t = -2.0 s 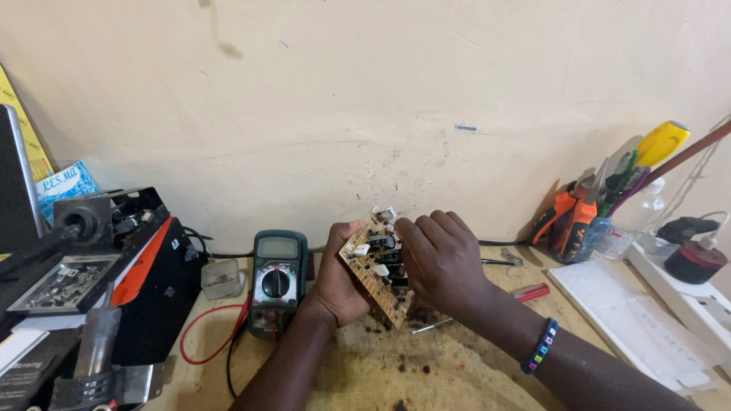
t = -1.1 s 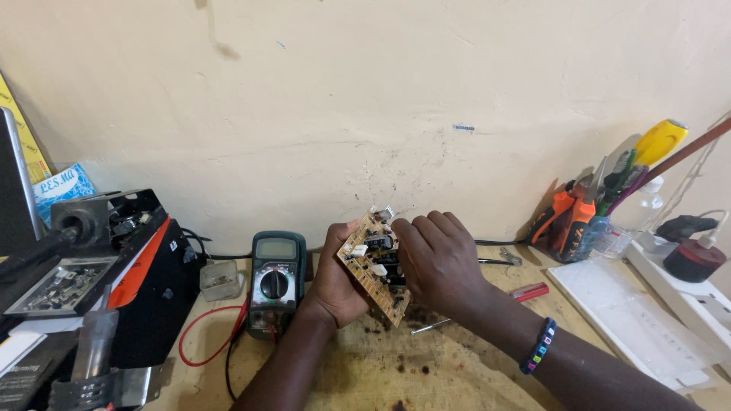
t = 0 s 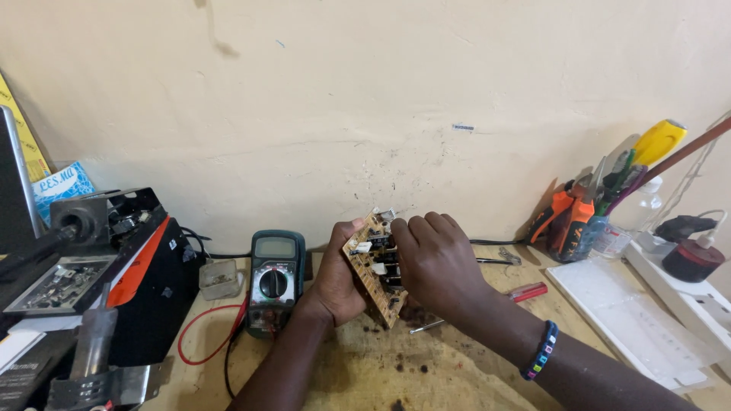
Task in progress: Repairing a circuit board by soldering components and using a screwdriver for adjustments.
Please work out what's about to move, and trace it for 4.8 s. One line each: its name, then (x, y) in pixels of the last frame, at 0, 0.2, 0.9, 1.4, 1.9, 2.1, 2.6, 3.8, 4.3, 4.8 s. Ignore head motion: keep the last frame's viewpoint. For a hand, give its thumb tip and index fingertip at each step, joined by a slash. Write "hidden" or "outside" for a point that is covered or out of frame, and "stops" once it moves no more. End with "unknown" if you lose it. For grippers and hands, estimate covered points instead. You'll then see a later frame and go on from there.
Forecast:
circuit board: (375, 267) (374, 267) (389, 252) (380, 256) stops
thin metal needle: hidden hidden (410, 190) (413, 196) (407, 224) (404, 224) (402, 226) hidden hidden hidden
left hand: (360, 227)/(391, 233) (359, 226)/(391, 234) (409, 231)/(368, 203) (376, 235)/(354, 219) (368, 233)/(350, 220) (367, 231)/(349, 220) stops
right hand: (404, 241)/(397, 233) (401, 241)/(395, 233) (423, 213)/(407, 206) (427, 222)/(415, 215) (421, 227)/(414, 224) (419, 227)/(413, 225) (415, 232)/(409, 226) (410, 235)/(408, 238) (412, 229)/(407, 230) (415, 224)/(405, 227)

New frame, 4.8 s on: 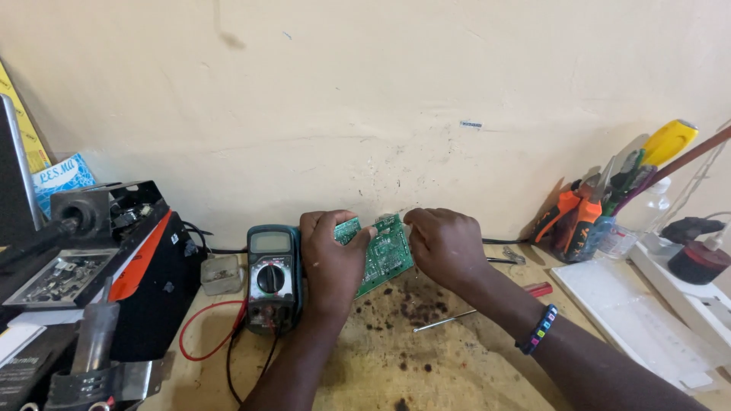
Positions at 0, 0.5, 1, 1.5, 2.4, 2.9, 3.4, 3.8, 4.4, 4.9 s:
thin metal needle: hidden hidden (431, 187) (425, 196) (409, 221) (425, 227) (417, 230) stops
right hand: (419, 224)/(409, 226) (410, 244)/(400, 246) (448, 207)/(438, 190) (444, 213)/(429, 194) (422, 215)/(411, 215) (416, 222)/(405, 225) stops

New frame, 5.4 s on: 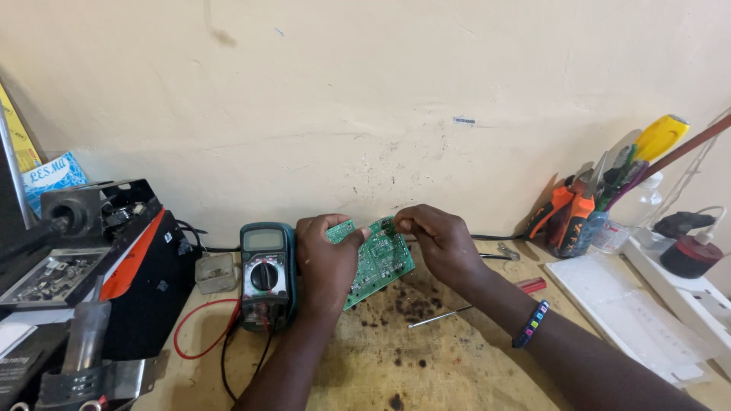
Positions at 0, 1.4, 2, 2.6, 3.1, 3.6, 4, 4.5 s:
circuit board: (375, 258) (382, 240) (401, 234) (399, 239) (387, 274) (384, 289) (405, 258) (405, 260)
left hand: (363, 229)/(346, 220) (378, 222)/(366, 216) (394, 235)/(386, 238) (385, 228)/(389, 231) (382, 230)/(379, 218) (383, 226)/(367, 217) (367, 215)/(366, 211) (383, 228)/(383, 219)
right hand: (404, 221)/(394, 220) (445, 277)/(442, 270) (430, 193)/(422, 223) (419, 227)/(418, 229) (414, 244)/(416, 239) (416, 209)/(411, 230) (415, 230)/(415, 237) (415, 209)/(406, 219)

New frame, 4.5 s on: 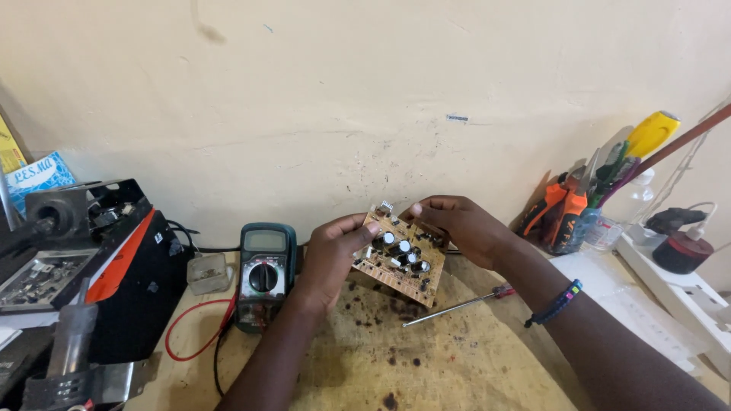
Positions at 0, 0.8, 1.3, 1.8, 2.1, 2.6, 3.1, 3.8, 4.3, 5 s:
circuit board: (399, 257) (396, 267) (400, 269) (400, 266) (400, 263) (403, 267) (399, 278) (401, 283) stops
small capacitor with wire leads: hidden (406, 211) (409, 207) (405, 210) (406, 208) (394, 213) (392, 223) (389, 230) (380, 243) (382, 237)
left hand: (376, 225)/(377, 216) (372, 223)/(373, 217) (371, 227)/(374, 221) (374, 226)/(374, 221) (374, 226)/(376, 219) (380, 232)/(382, 226) (371, 229)/(379, 222) (371, 232)/(382, 226) (371, 240)/(376, 241) (375, 235)/(379, 220)
right hand: (408, 205)/(400, 216) (421, 212)/(418, 196) (411, 213)/(410, 201) (409, 213)/(410, 206) (408, 216)/(408, 202) (403, 214)/(394, 204) (399, 227)/(391, 218) (400, 227)/(391, 224) (386, 244)/(380, 233) (391, 235)/(380, 227)

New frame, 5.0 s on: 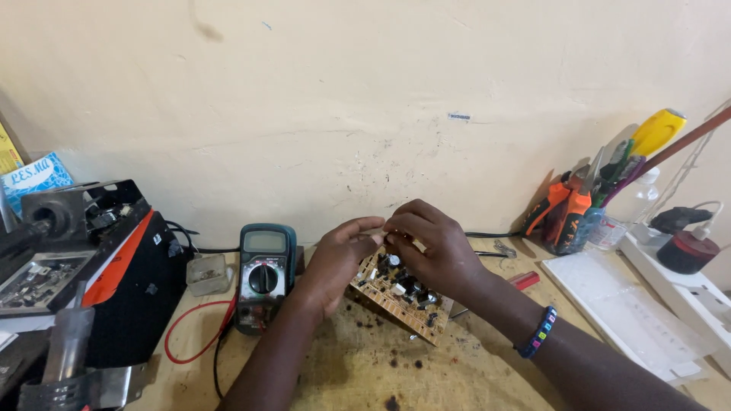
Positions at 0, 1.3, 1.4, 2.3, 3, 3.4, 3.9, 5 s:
circuit board: (402, 288) (396, 286) (396, 287) (410, 285) (409, 281) (406, 276) (394, 244) (394, 248)
small capacitor with wire leads: (385, 237) (380, 242) (379, 244) (388, 232) (405, 209) (408, 206) (402, 207) (386, 212)
left hand: (378, 236)/(382, 221) (372, 231)/(381, 229) (372, 232)/(381, 231) (390, 242)/(385, 230) (384, 242)/(381, 230) (382, 241)/(381, 224) (370, 222)/(364, 204) (382, 222)/(375, 210)
right hand: (394, 236)/(383, 228) (386, 242)/(384, 237) (385, 246)/(385, 241) (394, 226)/(389, 236) (417, 206)/(400, 206) (413, 214)/(416, 204) (408, 209)/(404, 199) (397, 212)/(395, 209)

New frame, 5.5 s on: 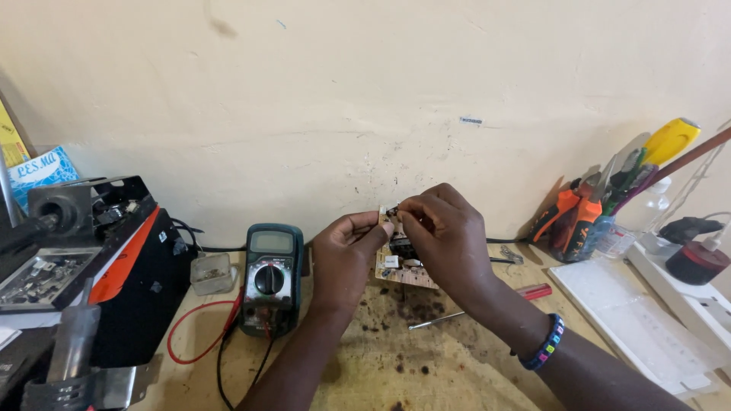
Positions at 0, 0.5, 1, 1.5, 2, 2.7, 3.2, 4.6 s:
left hand: (390, 224)/(381, 213) (391, 224)/(383, 214) (390, 224)/(383, 215) (384, 225)/(379, 215) (377, 221)/(371, 212) (373, 223)/(366, 215) stops
right hand: (406, 209)/(402, 207) (405, 211)/(401, 211) (404, 209)/(400, 212) (401, 212)/(401, 209) (388, 207)/(390, 207) (386, 201)/(391, 209) (387, 207)/(394, 214) (385, 205)/(384, 208)

